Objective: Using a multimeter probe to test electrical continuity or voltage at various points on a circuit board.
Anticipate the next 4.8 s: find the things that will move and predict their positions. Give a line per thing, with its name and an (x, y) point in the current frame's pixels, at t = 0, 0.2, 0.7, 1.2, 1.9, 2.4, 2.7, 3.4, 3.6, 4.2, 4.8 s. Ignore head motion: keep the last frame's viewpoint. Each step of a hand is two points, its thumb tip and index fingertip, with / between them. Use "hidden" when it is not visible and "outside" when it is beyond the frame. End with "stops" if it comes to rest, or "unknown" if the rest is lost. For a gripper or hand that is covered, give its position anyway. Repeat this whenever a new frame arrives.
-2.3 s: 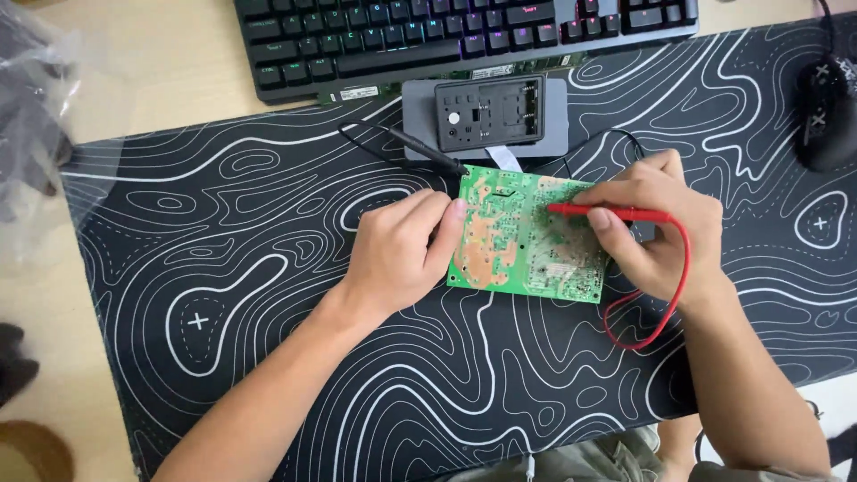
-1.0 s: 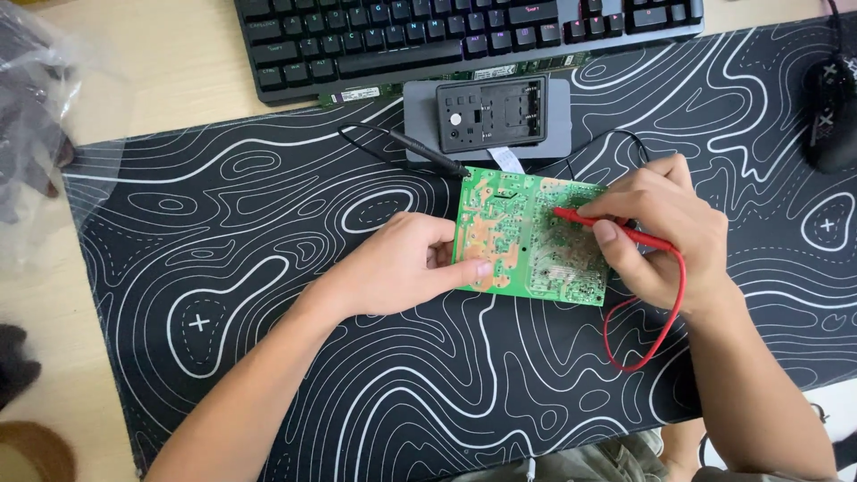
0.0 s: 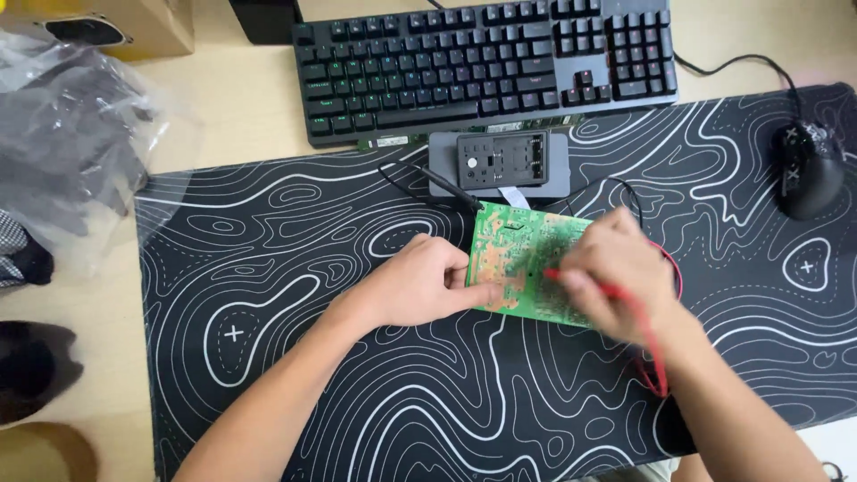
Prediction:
red multimeter probe: (593, 284) (533, 304) (522, 295) (481, 276) (483, 291) (491, 298) (491, 300) (485, 290) (488, 293) stops
left hand: (493, 293)/(447, 305) (506, 301)/(450, 289) (514, 282)/(509, 274) (500, 270)/(504, 261) (506, 281)/(507, 273) (515, 286)/(519, 278) (518, 289)/(520, 278) (507, 282)/(506, 278) (512, 284)/(513, 278) (512, 283)/(508, 280) (515, 282)/(516, 281)
right hand: (565, 273)/(562, 276) (508, 304)/(521, 292) (507, 312)/(506, 280) (535, 335)/(534, 229) (534, 333)/(536, 220) stops

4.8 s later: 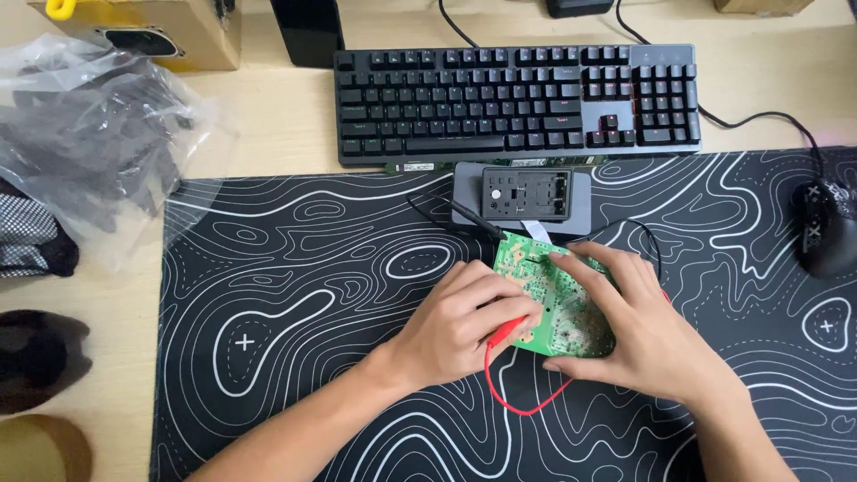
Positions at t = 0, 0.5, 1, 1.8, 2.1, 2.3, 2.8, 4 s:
red multimeter probe: (506, 331) (492, 309) (477, 278) (465, 279) (471, 285) stops
left hand: (532, 317)/(533, 316) (516, 300)/(523, 289) (506, 275)/(508, 261) (497, 275)/(498, 280) (503, 282)/(503, 285) stops

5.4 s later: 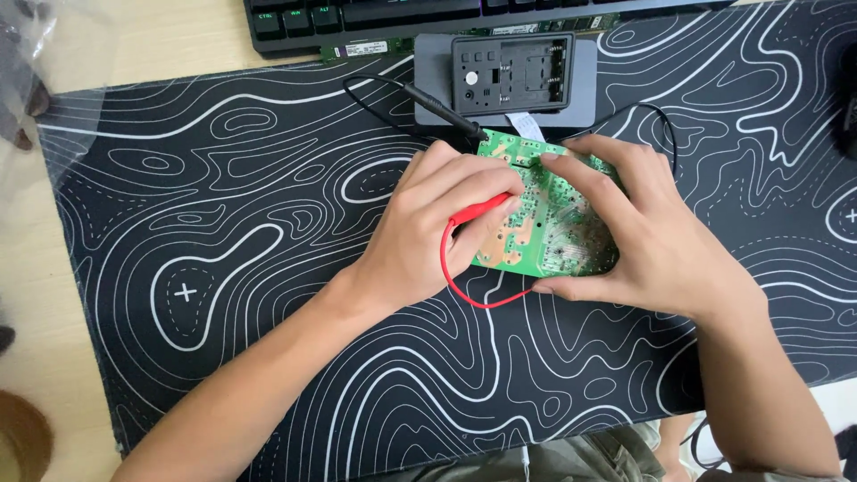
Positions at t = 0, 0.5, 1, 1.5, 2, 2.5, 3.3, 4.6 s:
red multimeter probe: (482, 208) (472, 209) (473, 210) (464, 207) (468, 219) (457, 213) (474, 224) (505, 239)
left hand: (512, 202)/(520, 188) (507, 197)/(510, 190) (508, 198)/(514, 188) (500, 202)/(498, 198) (504, 220)/(500, 214) (493, 215)/(487, 222) (514, 236)/(501, 228) (530, 257)/(492, 239)
right hand: (538, 295)/(548, 161) (539, 293)/(550, 161) (539, 294)/(550, 159) (540, 294)/(549, 162) (539, 294)/(550, 160) (540, 294)/(550, 160) (539, 294)/(549, 161) (626, 353)/(557, 206)

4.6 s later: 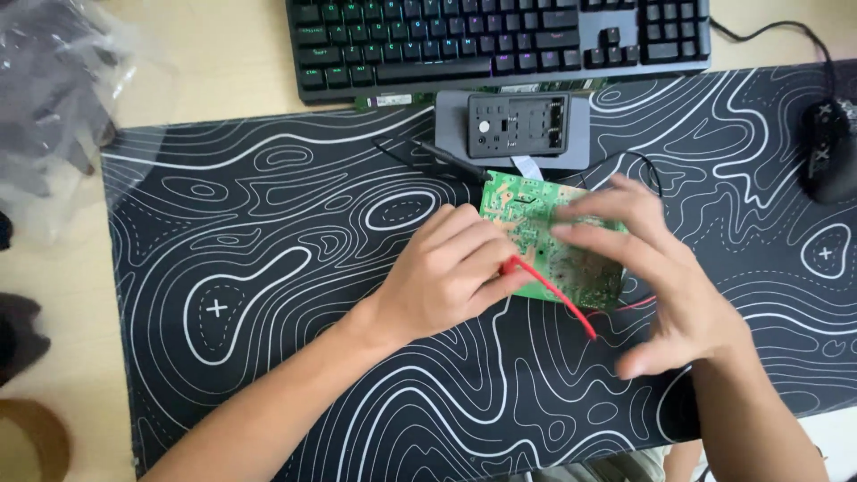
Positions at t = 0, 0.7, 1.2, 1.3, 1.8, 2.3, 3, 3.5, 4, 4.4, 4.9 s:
red multimeter probe: (513, 264) (581, 265) (645, 209) (655, 202) (646, 197) (646, 201) (651, 199) (651, 202) (658, 203) (658, 202) (647, 204)
left hand: (535, 279)/(501, 263) (533, 270)/(487, 252) (506, 240)/(454, 269) (507, 252)/(449, 274) (499, 272)/(447, 278) (500, 272)/(445, 275) (498, 275)/(448, 281) stops
right hand: (621, 361)/(558, 235) (558, 268)/(560, 259) (632, 199)/(629, 206) (639, 192)/(635, 200) (623, 191)/(616, 193) (626, 189)/(614, 197) (630, 187)/(615, 198) (630, 193)/(616, 199) (636, 193)/(620, 198) (635, 192)/(620, 200) (625, 194)/(613, 199)

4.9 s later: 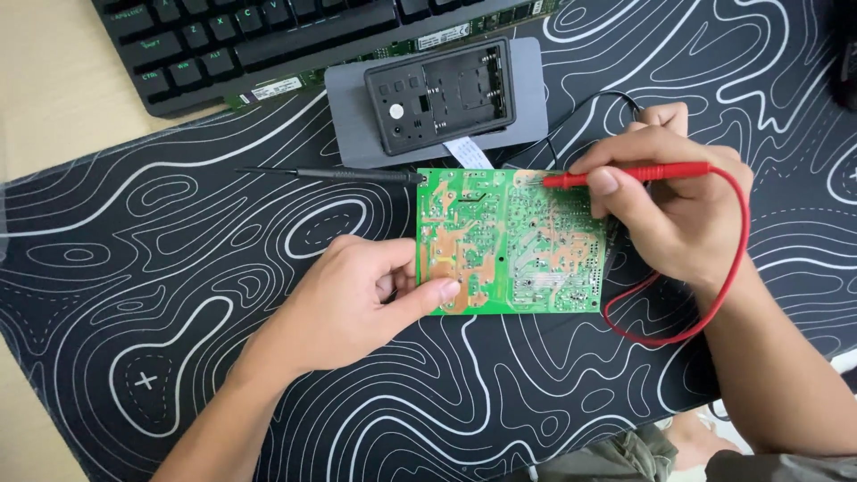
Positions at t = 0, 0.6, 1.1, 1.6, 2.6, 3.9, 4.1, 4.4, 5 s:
red multimeter probe: (627, 174) (628, 179) (631, 177) (633, 174) (613, 178) (608, 196) stops
right hand: (596, 167)/(583, 170) (603, 163)/(588, 166) (604, 162)/(591, 166) (606, 155)/(594, 162) (581, 167)/(570, 169) (582, 182)/(565, 183) stops

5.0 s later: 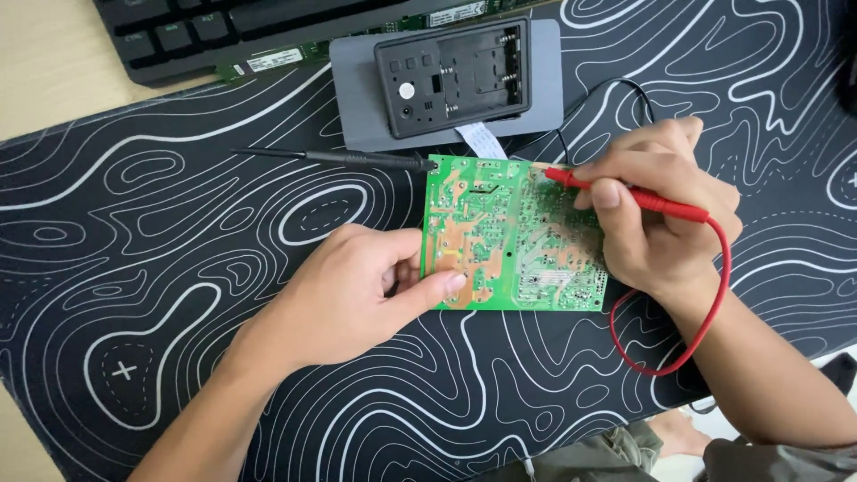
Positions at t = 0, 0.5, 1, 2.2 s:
red multimeter probe: (627, 194) (627, 192) (627, 193) (477, 309)
green circuit board: (516, 233) (517, 233) (517, 234) (529, 286)
left hand: (456, 284)/(391, 299) (455, 283)/(394, 298) (456, 280)/(390, 296) (491, 324)/(483, 308)
right hand: (605, 179)/(586, 178) (605, 178)/(587, 176) (603, 176)/(586, 173) (755, 97)/(826, 28)

